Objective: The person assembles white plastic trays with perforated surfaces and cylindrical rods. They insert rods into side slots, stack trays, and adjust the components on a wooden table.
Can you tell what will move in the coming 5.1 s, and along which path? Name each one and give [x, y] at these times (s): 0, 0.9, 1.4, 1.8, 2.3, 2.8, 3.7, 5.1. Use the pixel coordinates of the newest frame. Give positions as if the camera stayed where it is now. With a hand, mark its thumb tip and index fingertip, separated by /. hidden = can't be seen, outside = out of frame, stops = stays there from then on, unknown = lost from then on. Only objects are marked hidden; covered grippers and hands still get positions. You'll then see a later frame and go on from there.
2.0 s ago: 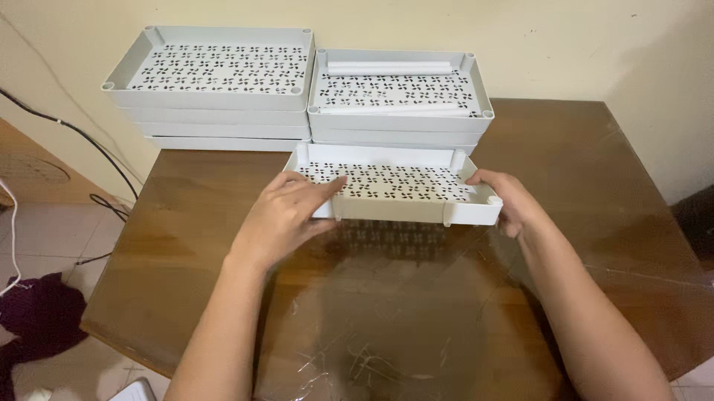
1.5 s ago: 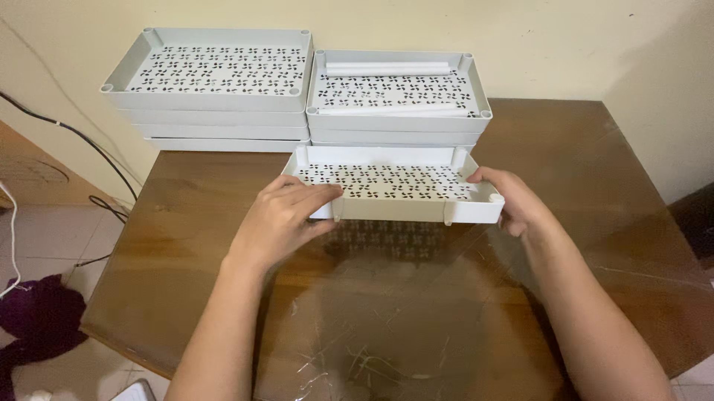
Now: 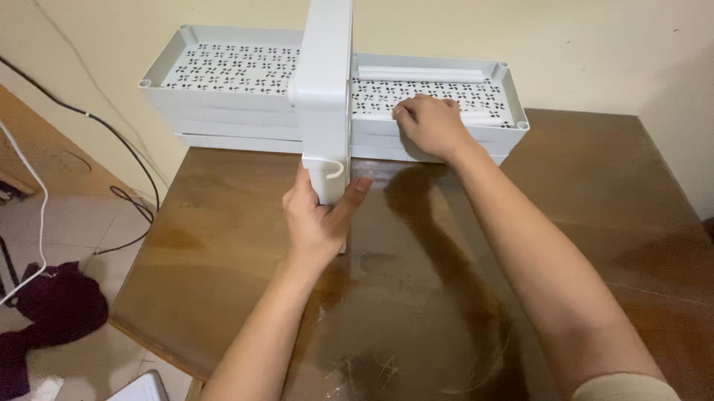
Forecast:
white perforated tray with hooks: [327, 117] [345, 121] [366, 115] [362, 119] [385, 121] [379, 118] [374, 117] [365, 120]
white plastic rod: [422, 115] [427, 103] [504, 123] [547, 115] [603, 97] [579, 106] [571, 99] [546, 102]
left hand: [362, 178]/[337, 158] [369, 195]/[364, 177] [394, 193]/[353, 129] [407, 147]/[320, 34] [411, 138]/[367, 35] [404, 137]/[351, 38] [398, 135]/[346, 38] [391, 143]/[341, 46]
right hand: [399, 113]/[400, 120] [402, 99]/[406, 84] [467, 118]/[463, 81] [478, 126]/[482, 84] [478, 104]/[491, 79] [484, 120]/[511, 74] [500, 113]/[496, 86] [544, 82]/[577, 119]

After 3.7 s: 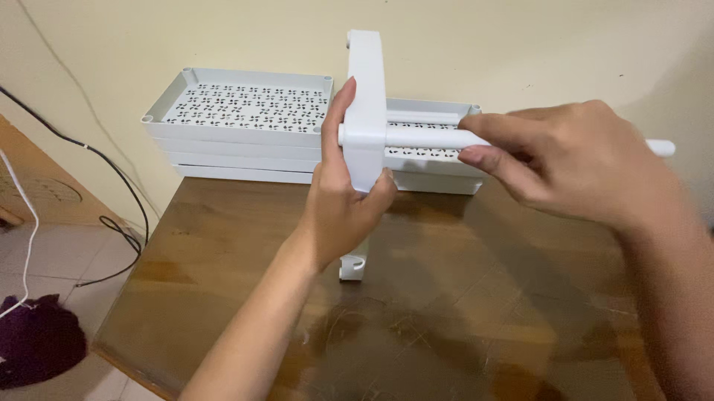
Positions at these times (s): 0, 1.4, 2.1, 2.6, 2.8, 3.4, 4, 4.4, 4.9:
white perforated tray with hooks: [364, 156] [356, 158] [354, 148] [348, 151] [350, 152] [358, 165] [343, 174] [337, 161] [336, 164]
white plastic rod: [527, 143] [511, 143] [506, 150] [498, 159] [499, 174] [501, 146] [483, 58] [442, 28] [448, 40]
left hand: [385, 170]/[339, 92] [379, 177]/[335, 98] [383, 173]/[335, 107] [378, 183]/[338, 123] [375, 206]/[338, 151] [375, 227]/[346, 167] [354, 161]/[329, 118] [338, 105]/[313, 66] [342, 143]/[320, 96]
right hand: [471, 153]/[467, 130] [508, 126]/[539, 156] [490, 172]/[512, 152] [494, 176]/[506, 157] [502, 191]/[528, 181] [504, 157]/[518, 144] [480, 127]/[490, 116] [379, 299]/[375, 199] [337, 311]/[333, 241]

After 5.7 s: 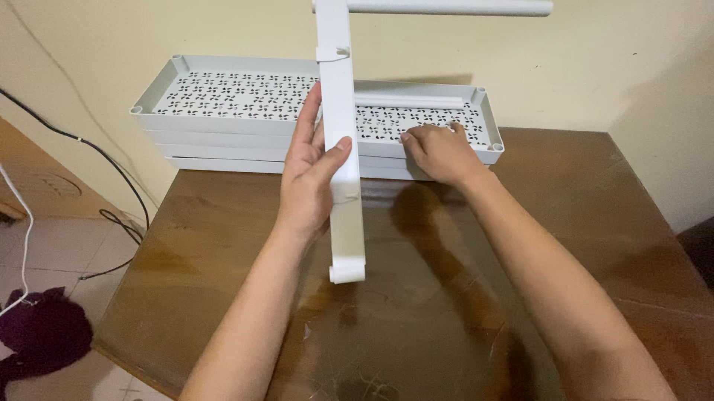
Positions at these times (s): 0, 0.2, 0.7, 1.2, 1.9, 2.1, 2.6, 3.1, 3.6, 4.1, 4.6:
white perforated tray with hooks: [340, 139] [342, 137] [344, 137] [354, 126] [341, 138] [344, 135] [357, 137] [345, 142] [345, 144] [345, 143] [336, 141]
white plastic rod: [450, 6] [450, 8] [450, 9] hidden hidden hidden [465, 73] hidden hidden hidden hidden
white plastic rod: hidden hidden [424, 127] [460, 231] [458, 254] [460, 251] [458, 255] [458, 257] [465, 256] [464, 257] [471, 247]
left hand: [348, 143]/[316, 87] [349, 140]/[317, 85] [350, 141]/[320, 86] [357, 126]/[329, 74] [341, 140]/[312, 97] [342, 140]/[327, 103] [360, 177]/[356, 136] [349, 173]/[341, 146] [344, 169]/[361, 156] [341, 170]/[357, 156] [336, 168]/[349, 158]
right hand: [406, 136]/[409, 139] [401, 135]/[404, 141] [409, 131]/[413, 117] [436, 244]/[430, 221] [429, 271]/[423, 245] [430, 269]/[427, 244] [423, 276]/[435, 261] [417, 273]/[419, 253] [411, 270]/[420, 246] [427, 255]/[449, 254] [420, 259]/[434, 252]

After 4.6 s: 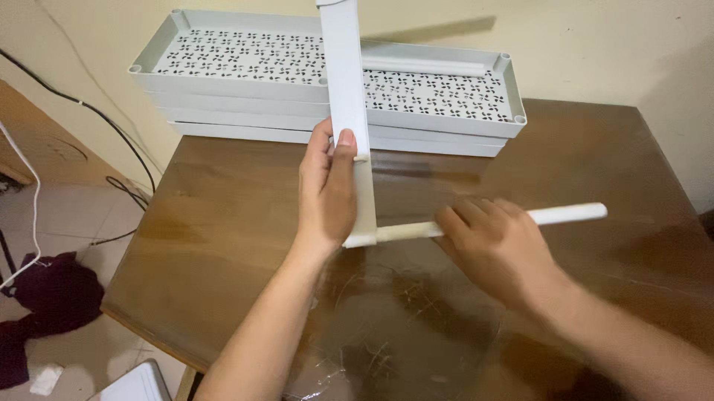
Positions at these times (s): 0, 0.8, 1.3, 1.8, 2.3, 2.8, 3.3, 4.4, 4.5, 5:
white perforated tray with hooks: [348, 100] [351, 96] [353, 95] [349, 90] [361, 92] [365, 94] [384, 87] [381, 84] [382, 83] [402, 71]
white plastic rod: [491, 223] [488, 222] [483, 230] [485, 220] [485, 232] [465, 227] [441, 241] [509, 227] [514, 216] [557, 135]
left hand: [347, 131]/[361, 120] [349, 133]/[363, 126] [348, 133]/[362, 125] [345, 131]/[355, 119] [355, 136]/[367, 120] [362, 143]/[371, 126] [388, 160]/[389, 137] [373, 155]/[379, 113] [374, 155]/[379, 109] [414, 196]/[410, 120]
right hand: [434, 234]/[450, 227] [415, 238]/[438, 230] [417, 231]/[438, 231] [419, 237]/[438, 220] [426, 230]/[436, 231] [410, 249]/[425, 217] [430, 197]/[443, 145] [453, 236]/[434, 211] [460, 233]/[449, 201] [497, 140]/[494, 108]

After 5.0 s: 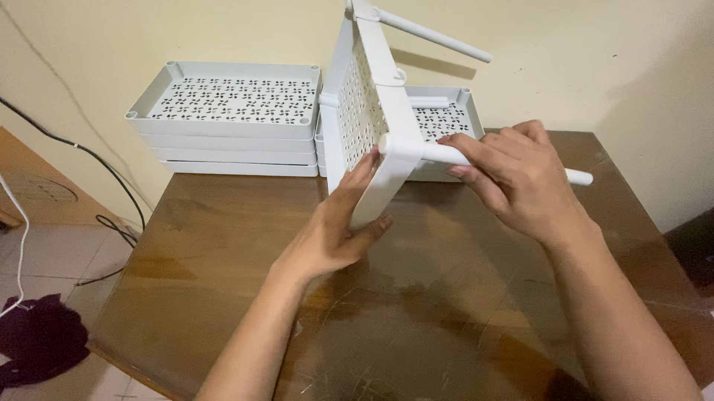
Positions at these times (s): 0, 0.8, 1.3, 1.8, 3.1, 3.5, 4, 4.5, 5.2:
white perforated tray with hooks: [370, 117] [355, 91] [365, 76] [367, 79] [322, 144] [317, 150] [242, 149] [231, 145] [240, 137]
white plastic rod: [435, 37] [458, 22] [472, 16] [477, 26] [423, 173] [413, 182] [386, 163] [377, 157] [372, 153]
white plastic rod: [504, 165] hidden hidden hidden [396, 3] [430, 21] [260, 11] [255, 4] [269, 8]
white plastic rod: [424, 99] [424, 99] [424, 99] [424, 99] [424, 99] [424, 99] [424, 99] [424, 99] [370, 67]
white plastic rod: [424, 105] [424, 105] [424, 105] [424, 105] [424, 105] [424, 105] [424, 105] [424, 105] [370, 81]
left hand: [389, 223]/[380, 157] [392, 119]/[382, 69] [389, 32]/outside [408, 165]/[393, 118] [366, 213]/[367, 208] [354, 215]/[354, 208] [260, 195]/[237, 168] [247, 201]/[221, 174] [263, 200]/[238, 176]
right hand: [456, 171]/[451, 145] [409, 195]/[424, 128] [360, 146]/[391, 84] [364, 152]/[402, 92] [337, 276]/[365, 208] [338, 279]/[353, 210] [397, 175]/[393, 167] [397, 113]/[395, 85] [397, 113]/[405, 93]

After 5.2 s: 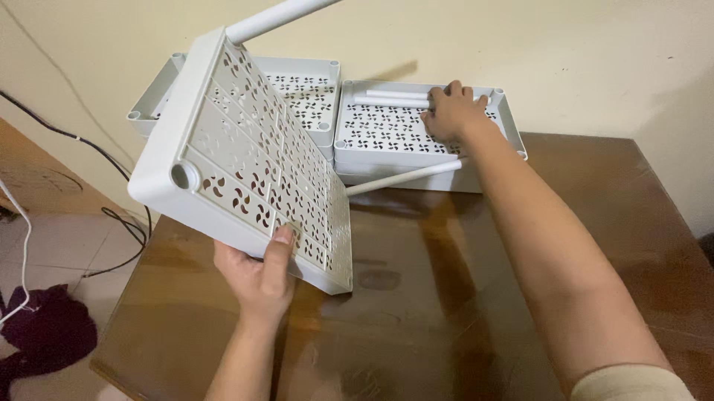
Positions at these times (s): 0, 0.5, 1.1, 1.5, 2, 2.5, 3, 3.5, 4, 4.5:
white perforated tray with hooks: [254, 162] [256, 165] [274, 170] [308, 165] [334, 164] [349, 154] [361, 170] [358, 169] [353, 169] [349, 168]
white plastic rod: [404, 177] [403, 181] [407, 187] [436, 194] [438, 205] [437, 201] [444, 219] [436, 218] [439, 218] [433, 213]
white plastic rod: [288, 12] [291, 13] [299, 21] [351, 26] [420, 35] [490, 32] [509, 39] [500, 36] [505, 40] [490, 33]
white plastic rod: [418, 96] [417, 108] [439, 109] [462, 229] [471, 235] [460, 251] [537, 258] hidden hidden hidden
white plastic rod: [411, 102] [410, 114] [431, 108] [454, 224] [460, 230] stops
left hand: [281, 234]/[253, 204] [287, 234]/[261, 206] [308, 234]/[270, 203] [344, 228]/[303, 195] [371, 242]/[344, 212] [379, 242]/[355, 209] [389, 202]/[303, 142] [382, 171]/[324, 92] [374, 169]/[322, 92] [376, 181]/[308, 90]
right hand: [424, 118]/[433, 96] [422, 124]/[420, 103] [444, 115]/[437, 102] [470, 222]/[455, 203] [473, 229]/[460, 207] [456, 242]/[456, 216] [505, 201]/[511, 176] [543, 171]/[542, 134] [540, 162]/[530, 145] [510, 145]/[557, 150]

